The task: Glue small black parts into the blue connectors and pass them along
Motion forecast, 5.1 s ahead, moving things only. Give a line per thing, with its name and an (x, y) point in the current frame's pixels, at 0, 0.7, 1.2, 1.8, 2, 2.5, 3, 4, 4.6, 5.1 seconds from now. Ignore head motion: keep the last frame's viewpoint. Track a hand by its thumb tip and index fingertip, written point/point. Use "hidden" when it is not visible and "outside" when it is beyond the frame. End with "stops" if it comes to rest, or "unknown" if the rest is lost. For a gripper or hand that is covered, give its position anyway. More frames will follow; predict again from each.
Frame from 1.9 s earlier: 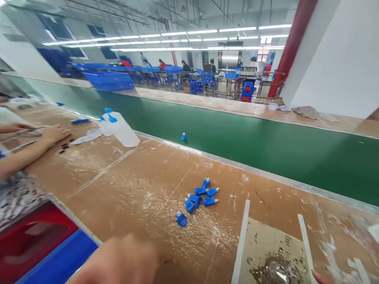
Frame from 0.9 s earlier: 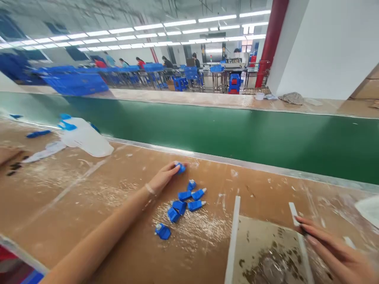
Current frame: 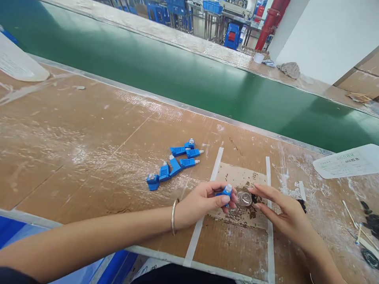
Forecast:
blue connector: (226, 196) (225, 191) (232, 204) (232, 221) (230, 219) (213, 171) (152, 128) (144, 131) stops
blue connector: (189, 145) (189, 145) (189, 145) (189, 145) (189, 145) (189, 145) (189, 145) (203, 197) (211, 217) (205, 234)
small black part: (255, 199) (251, 200) (259, 204) (242, 222) hidden hidden hidden hidden hidden hidden
small black part: hidden hidden hidden hidden hidden hidden hidden (266, 205) (250, 201) (252, 201)
left hand: (237, 204)/(241, 200) (231, 198)/(234, 191) (235, 214)/(239, 199) (237, 237)/(237, 222) (236, 231)/(235, 222) (216, 179)/(215, 174) (161, 127)/(158, 126) (201, 192)/(209, 193) (202, 222)/(214, 219) (203, 227)/(200, 229)
right hand: (260, 203)/(252, 187) (257, 205)/(248, 192) (265, 210)/(265, 196) (248, 227)/(243, 222) (247, 232)/(234, 221) (292, 212)/(288, 199) (287, 206)/(281, 201) (268, 213)/(264, 199) (256, 207)/(249, 192) (257, 207)/(249, 192)

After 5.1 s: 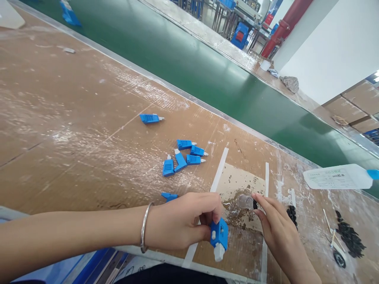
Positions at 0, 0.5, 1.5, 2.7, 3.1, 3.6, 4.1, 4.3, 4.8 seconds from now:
blue connector: (219, 237) (215, 234) (212, 246) (124, 127) stops
blue connector: (198, 151) (198, 151) (198, 151) (197, 157) (200, 164) (196, 176) (210, 176) (215, 197) (223, 220)
small black part: (255, 204) (244, 231) hidden hidden hidden hidden hidden hidden hidden
small black part: hidden hidden hidden hidden (269, 210) (254, 204) (259, 206) (267, 214) (250, 222)
left hand: (214, 228)/(213, 231) (206, 217)/(211, 227) (202, 226)/(201, 243) (196, 162)/(196, 158) (199, 164)/(199, 164) (197, 178)/(199, 176) (200, 175)/(216, 178) (203, 192)/(219, 205) (206, 209)/(219, 222)
right hand: (260, 211)/(254, 195) (250, 241)/(252, 226) (225, 248)/(213, 237) (272, 213)/(268, 210) (271, 216)/(266, 204) (258, 213)/(252, 198) (262, 214)/(258, 200) (271, 222)/(273, 210) (255, 229)/(258, 217)

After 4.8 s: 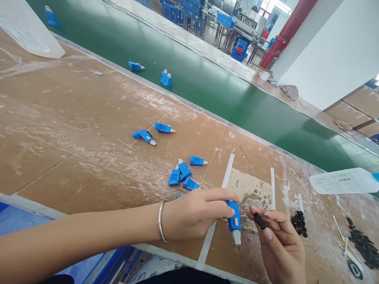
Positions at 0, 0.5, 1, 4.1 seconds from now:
blue connector: (235, 219) (231, 220) (226, 222) hidden
small black part: (259, 222) (251, 223) (236, 222) hidden
left hand: (219, 208)/(232, 220) (222, 206)/(241, 209) (216, 207)/(237, 199) (198, 96)/(193, 95)
right hand: (265, 229)/(267, 216) (258, 231)/(259, 216) (242, 232)/(243, 221) (319, 202)/(313, 198)

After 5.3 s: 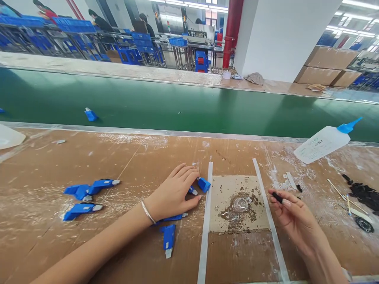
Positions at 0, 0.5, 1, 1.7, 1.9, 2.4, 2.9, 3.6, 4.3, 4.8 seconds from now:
blue connector: (203, 185) (208, 187) (203, 194) (217, 219) (221, 232) (218, 242) (218, 236) (177, 173) (87, 160) (87, 160)
blue connector: (90, 115) (90, 115) (90, 115) (90, 115) (90, 115) (90, 115) (90, 115) (90, 115) (90, 115) (116, 111)
small black part: (277, 197) (256, 201) (248, 205) (254, 207) (244, 228) (227, 241) hidden hidden hidden hidden
left hand: (199, 196)/(202, 182) (207, 192)/(209, 185) (205, 202)/(208, 193) (215, 229)/(218, 216) (216, 237)/(222, 221) (214, 241)/(224, 228) (213, 230)/(222, 225) (182, 175)/(186, 166) (147, 131)/(144, 126) (163, 120)/(163, 120)
right hand: (283, 200)/(279, 193) (259, 208)/(254, 196) (252, 210)/(244, 198) (258, 214)/(253, 199) (251, 233)/(250, 208) (233, 245)/(229, 230) (232, 246)/(216, 236) (269, 210)/(263, 198) unknown

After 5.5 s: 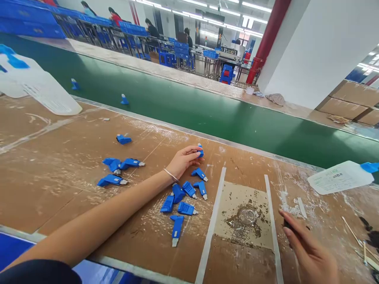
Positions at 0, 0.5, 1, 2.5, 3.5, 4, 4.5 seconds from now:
blue connector: (200, 151) (210, 168) (222, 208) (194, 158) (152, 156) stops
blue connector: (199, 174) (199, 174) (199, 174) (199, 174) (206, 169) (214, 183) (220, 202)
small black part: (288, 225) (255, 217) (259, 217) hidden hidden hidden hidden
left hand: (202, 154)/(200, 150) (216, 179)/(217, 157) (229, 219)/(228, 203) (189, 167)/(194, 164) (210, 169)/(211, 164) (219, 181)/(224, 184) (227, 200)/(231, 197)
right hand: (284, 231)/(280, 214) (258, 222)/(256, 202) (261, 223)/(259, 202) (301, 222)/(294, 213) (296, 219)/(294, 220) (285, 218)/(281, 221) (273, 221)/(268, 213)

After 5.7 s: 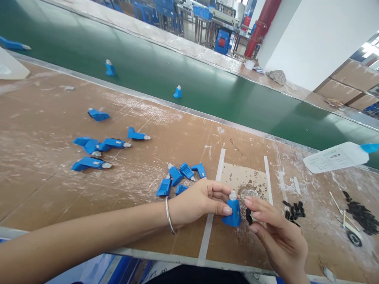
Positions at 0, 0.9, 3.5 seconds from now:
blue connector: (232, 211) (217, 177) (72, 113)
blue connector: (178, 92) (178, 92) (207, 151)
left hand: (237, 216)/(237, 203) (219, 177)/(229, 163) (208, 158)/(212, 133)
right hand: (252, 225)/(252, 220) (289, 208)/(282, 193) unknown

